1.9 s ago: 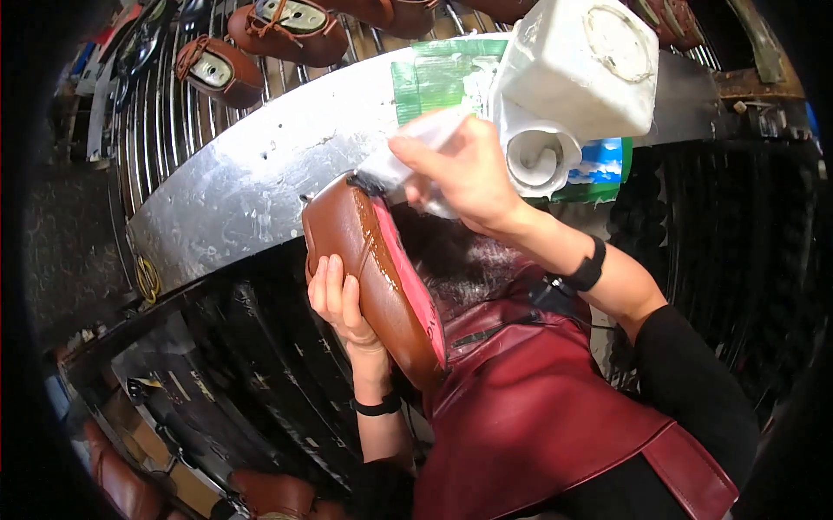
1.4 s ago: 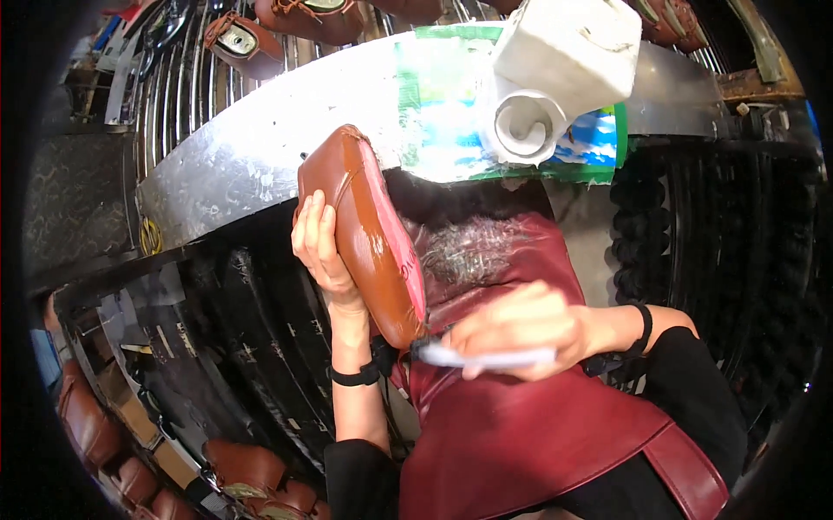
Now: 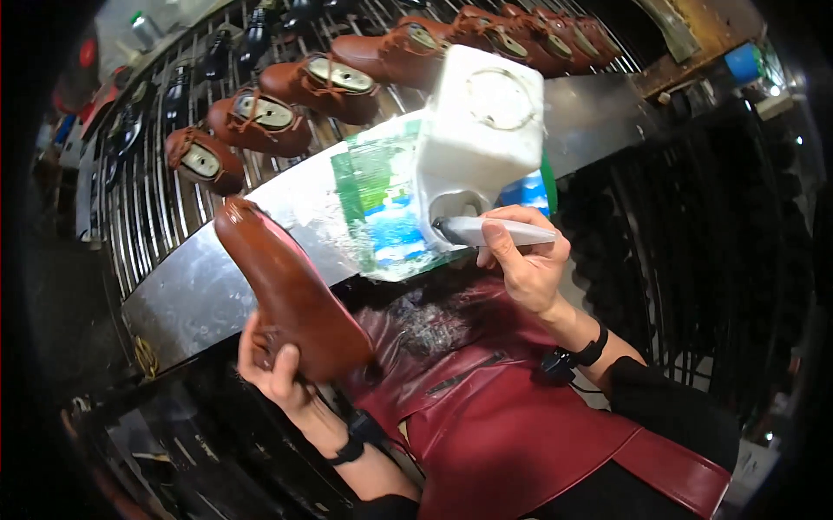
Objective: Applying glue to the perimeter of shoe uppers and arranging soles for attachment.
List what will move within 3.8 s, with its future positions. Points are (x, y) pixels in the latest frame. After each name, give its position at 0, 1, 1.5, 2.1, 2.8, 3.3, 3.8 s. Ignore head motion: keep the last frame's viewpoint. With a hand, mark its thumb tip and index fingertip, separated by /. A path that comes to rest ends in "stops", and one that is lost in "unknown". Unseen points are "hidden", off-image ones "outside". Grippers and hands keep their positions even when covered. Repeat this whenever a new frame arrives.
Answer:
white glue brush: (492, 231) (479, 392) (480, 357) (379, 198) (480, 216) (460, 209) hidden
brown leather shoe upper: (294, 294) (364, 340) (337, 320) (335, 302) (231, 295) (170, 192) hidden
left hand: (289, 346)/(257, 308) (320, 356)/(331, 328) (291, 336)/(316, 307) (360, 327)/(318, 310) (186, 287)/(185, 270) (171, 160)/(161, 163) (634, 285)/(635, 274)
right hand: (478, 229)/(477, 222) (465, 404)/(470, 397) (473, 381)/(461, 369) (373, 188)/(375, 204) (481, 228)/(481, 196) (600, 294)/(614, 287) (560, 431)/(553, 436)

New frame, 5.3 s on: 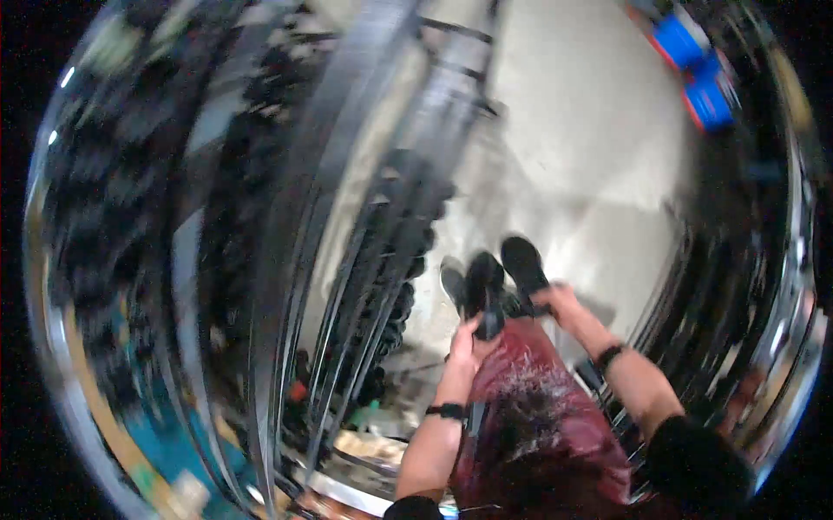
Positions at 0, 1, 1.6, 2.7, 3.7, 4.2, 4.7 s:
black rubber sole: (484, 294) (366, 508) outside (308, 513) stops
black rubber sole: (526, 273) (333, 472) (293, 500) (285, 499) stops
black rubber sole: hidden hidden (359, 513) (369, 511) (295, 505) hidden hidden
left hand: (479, 317)/(486, 311) (397, 494)/(397, 501) (347, 515)/(354, 512) (397, 508)/(396, 510) outside (435, 423)/(433, 410) (417, 252)/(425, 252)
right hand: (535, 298)/(533, 295) (359, 480)/(342, 459) (298, 494)/(277, 491) (386, 510)/(375, 498) (293, 493)/(290, 491) (483, 352)/(493, 345) (444, 229)/(439, 241)

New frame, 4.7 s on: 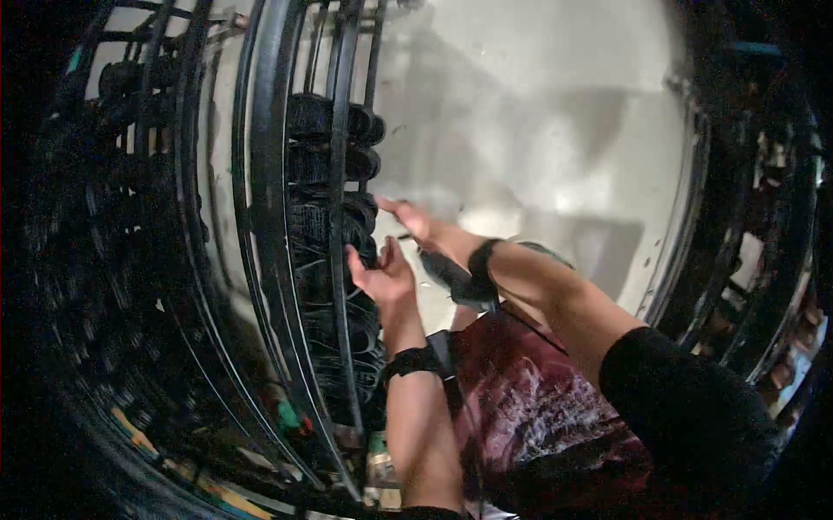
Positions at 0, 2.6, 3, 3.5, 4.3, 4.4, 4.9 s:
black rubber sole: hidden (359, 511) outside outside outside stops
black rubber sole: hidden hidden hidden hidden (432, 515) outside (492, 516)
black rubber sole: hidden hidden hidden hidden (361, 511) (366, 517) outside
left hand: (347, 248)/(365, 235) (437, 510)/(447, 513) (438, 516)/(449, 514) outside (439, 518)/(457, 516) outside (496, 518)/(501, 515)
right hand: (380, 195)/(383, 208) (368, 507)/(356, 494) (376, 519)/(339, 508) outside (383, 514)/(369, 504) (374, 519)/(369, 513) outside

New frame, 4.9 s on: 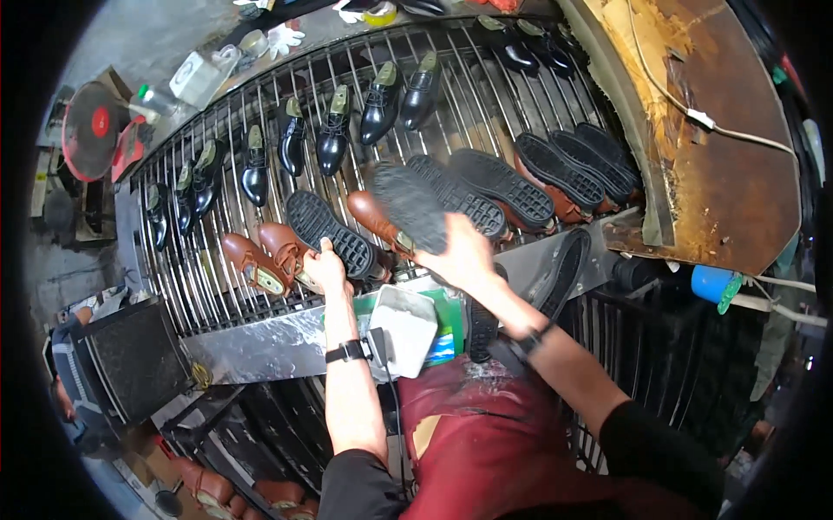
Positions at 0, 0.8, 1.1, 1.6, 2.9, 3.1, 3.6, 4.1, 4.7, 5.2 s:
white glue brush: hidden hidden hidden hidden (370, 367) (383, 373) (403, 395) (341, 384) (347, 392) (368, 455)
brown leather shoe upper: hidden hidden hidden hidden (291, 477) (307, 436) (328, 402) stops
black rubber sole: (411, 208) (379, 212) (379, 212) (379, 212) hidden hidden hidden hidden hidden hidden
black rubber sole: (483, 322) (489, 304) (426, 323) (238, 257) (254, 245) stops
black rubber sole: (564, 273) (566, 268) (557, 292) (262, 257) (293, 322) stops
left hand: (322, 239)/(320, 250) (484, 327)/(465, 321) (404, 343)/(390, 330) (249, 254)/(255, 251) (273, 482)/(268, 487) (299, 444)/(286, 442) (322, 402)/(312, 406) (324, 401)/(320, 402) (323, 399)/(317, 400) (327, 400)/(314, 398)
right hand: (424, 257)/(446, 216) (536, 291)/(547, 291) (536, 332)/(558, 298) (289, 284)/(305, 241) (371, 366)/(370, 362) (382, 373)/(384, 373) (397, 395)/(401, 392) (337, 386)/(339, 380) (346, 395)/(346, 388) (369, 452)/(358, 449)

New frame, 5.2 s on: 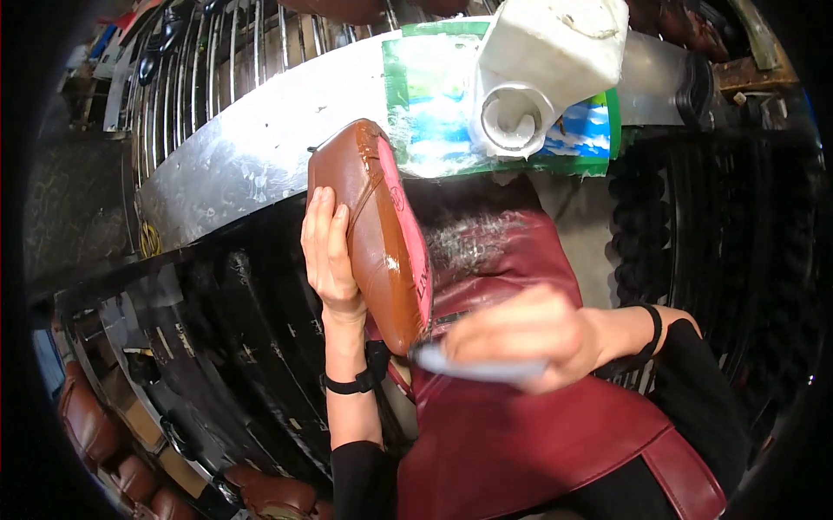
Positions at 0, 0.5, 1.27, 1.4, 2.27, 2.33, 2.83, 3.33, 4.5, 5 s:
white glue brush: (478, 365) (507, 327) (528, 129) (577, 138) (505, 193) (495, 226) (495, 282) (520, 237) (534, 107) (542, 110)
brown leather shoe upper: (370, 231) (381, 219) (297, 112) (318, 154) (387, 239) (384, 236) (373, 220) (316, 194) (286, 14) (310, 10)
left hand: (365, 225)/(339, 202) (361, 206)/(332, 159) (312, 160)/(260, 109) (303, 196)/(268, 146) (345, 263)/(345, 211) (339, 257)/(343, 207) (314, 225)/(330, 204) (299, 204)/(295, 186) (295, 14)/(269, 33) (254, 500)/(265, 501)
right hand: (479, 355)/(453, 342) (482, 349)/(480, 315) (516, 124)/(518, 122) (562, 123)/(560, 123) (500, 188)/(495, 192) (486, 228)/(485, 224) (480, 296)/(481, 281) (512, 299)/(459, 239) (565, 88)/(548, 97) (559, 92)/(542, 94)

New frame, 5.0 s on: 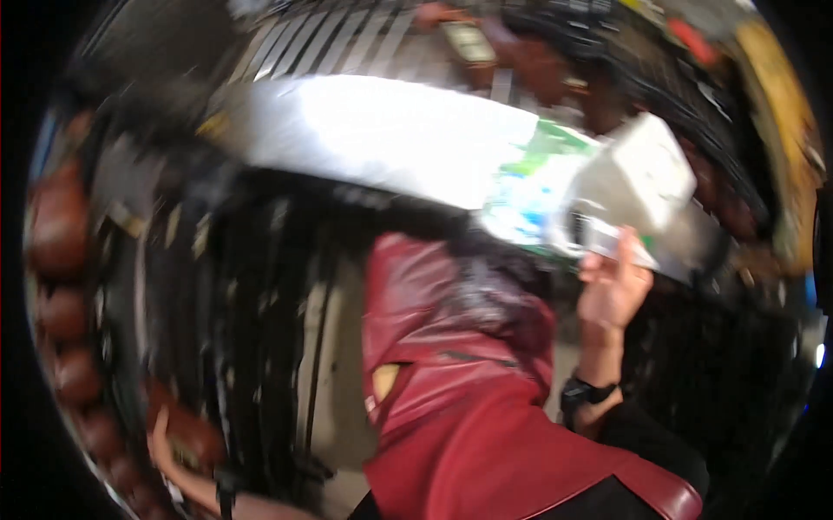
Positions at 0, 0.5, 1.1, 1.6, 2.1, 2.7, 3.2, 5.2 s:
white glue brush: (609, 239) (603, 250) (507, 230) (508, 227) (546, 329) (583, 267) (605, 234) (613, 271)
brown leather shoe upper: (185, 426) (275, 280) (425, 249) (429, 249) (437, 252) (451, 195) (424, 110) (458, 214)
left hand: (161, 415)/(168, 423) (230, 390)/(212, 378) (418, 252)/(413, 239) (420, 243)/(418, 228) (440, 239)/(430, 202) (443, 188)/(454, 128) (405, 167)/(388, 105) (479, 192)/(454, 145)
right hand: (627, 233)/(614, 228) (601, 238)/(596, 241) (514, 216)/(500, 225) (508, 223)/(501, 229) (526, 337)/(524, 320) (573, 288)/(575, 251) (603, 223)/(598, 220) (595, 293)/(585, 253)

